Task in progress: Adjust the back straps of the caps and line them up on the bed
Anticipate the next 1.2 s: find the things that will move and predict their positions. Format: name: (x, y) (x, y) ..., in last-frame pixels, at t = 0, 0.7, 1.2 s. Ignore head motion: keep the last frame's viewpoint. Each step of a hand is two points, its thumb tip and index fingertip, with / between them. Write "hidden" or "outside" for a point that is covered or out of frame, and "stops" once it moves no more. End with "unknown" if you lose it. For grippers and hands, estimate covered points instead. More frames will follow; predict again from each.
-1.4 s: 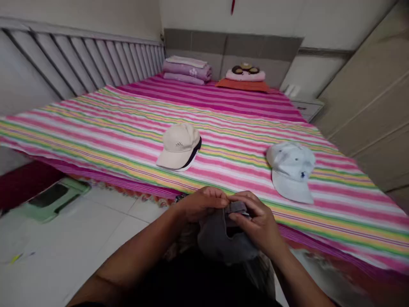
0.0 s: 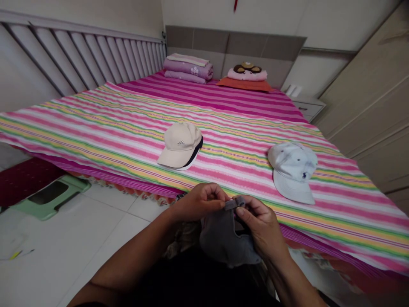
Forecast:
left hand: (227, 205)/(222, 203) (220, 189)/(228, 197) (234, 204)/(230, 214)

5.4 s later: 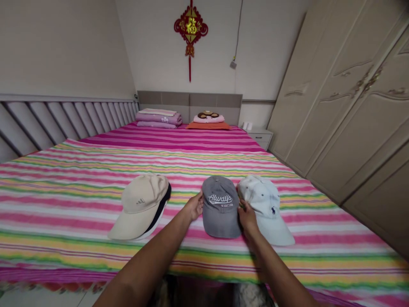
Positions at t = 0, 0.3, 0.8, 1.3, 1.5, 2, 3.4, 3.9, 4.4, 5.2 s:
beige cap: (141, 205) (141, 205) (141, 205) (141, 205) (141, 205) (132, 201) (126, 205) (176, 269) (174, 290) outside
left hand: (205, 187)/(207, 193) (208, 200)/(204, 197) (210, 215)/(205, 201) (155, 242)/(155, 238) (129, 241)/(128, 240) (121, 228)/(119, 218) (124, 256)/(121, 242) (146, 293)/(163, 291) unknown
right hand: (239, 203)/(237, 197) (239, 209)/(237, 202) (236, 222)/(241, 213) (224, 246)/(230, 228) (216, 277)/(215, 259) (212, 291)/(208, 274) (201, 264)/(198, 272) (201, 238)/(193, 242) (201, 279)/(199, 257) outside

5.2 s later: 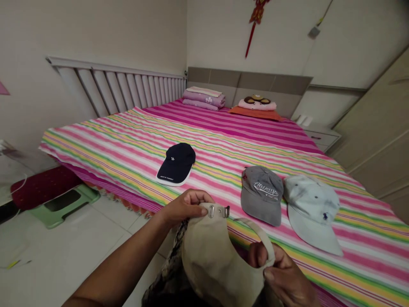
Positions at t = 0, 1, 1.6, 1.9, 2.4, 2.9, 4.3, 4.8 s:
beige cap: (217, 258) (218, 266) (219, 268) (218, 265) (219, 265) (223, 270) (227, 274) (232, 280)
left hand: (209, 214)/(212, 208) (226, 222)/(228, 215) (231, 232)/(232, 217) (228, 220)/(232, 212) (229, 219)/(234, 210) (235, 230)/(241, 219) (239, 237)/(241, 224) (240, 242)/(243, 230)
right hand: (270, 275)/(261, 267) (252, 229)/(243, 232) (248, 220)/(241, 231) (255, 219)/(249, 229) (250, 224)/(252, 239) (246, 225)/(250, 242) (248, 231)/(248, 239) (247, 232)/(247, 243)

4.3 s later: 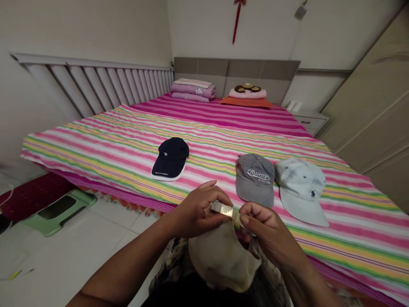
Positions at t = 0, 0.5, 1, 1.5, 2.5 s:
left hand: (230, 220)/(232, 207) (232, 224)/(235, 213) (233, 225)/(236, 214) (228, 222)/(232, 212) (223, 226)/(228, 213)
right hand: (240, 214)/(241, 221) (238, 214)/(240, 224) (238, 219)/(245, 217) (239, 215)/(239, 216) (231, 218)/(233, 230)

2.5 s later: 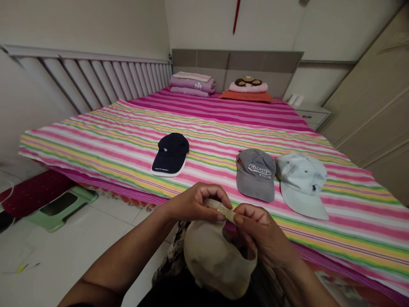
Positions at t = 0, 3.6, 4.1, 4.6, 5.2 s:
beige cap: (217, 252) hidden (230, 213) (214, 192) (223, 155)

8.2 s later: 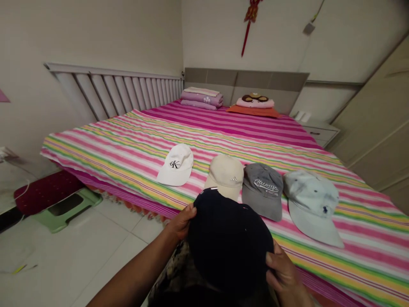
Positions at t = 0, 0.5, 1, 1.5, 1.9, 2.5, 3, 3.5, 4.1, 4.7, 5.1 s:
navy cap with white trim: (229, 241) (230, 258) (225, 264) (224, 266) (222, 268) (224, 272) (224, 273) stops
left hand: (196, 209)/(205, 207) (197, 214)/(206, 209) (211, 219)/(214, 212) (226, 230)/(224, 221) (216, 231)/(231, 223) (232, 235)/(232, 221) (235, 235)/(233, 221) (237, 235)/(231, 219) (232, 231)/(231, 214) (234, 236)/(234, 217) (238, 241)/(234, 218)

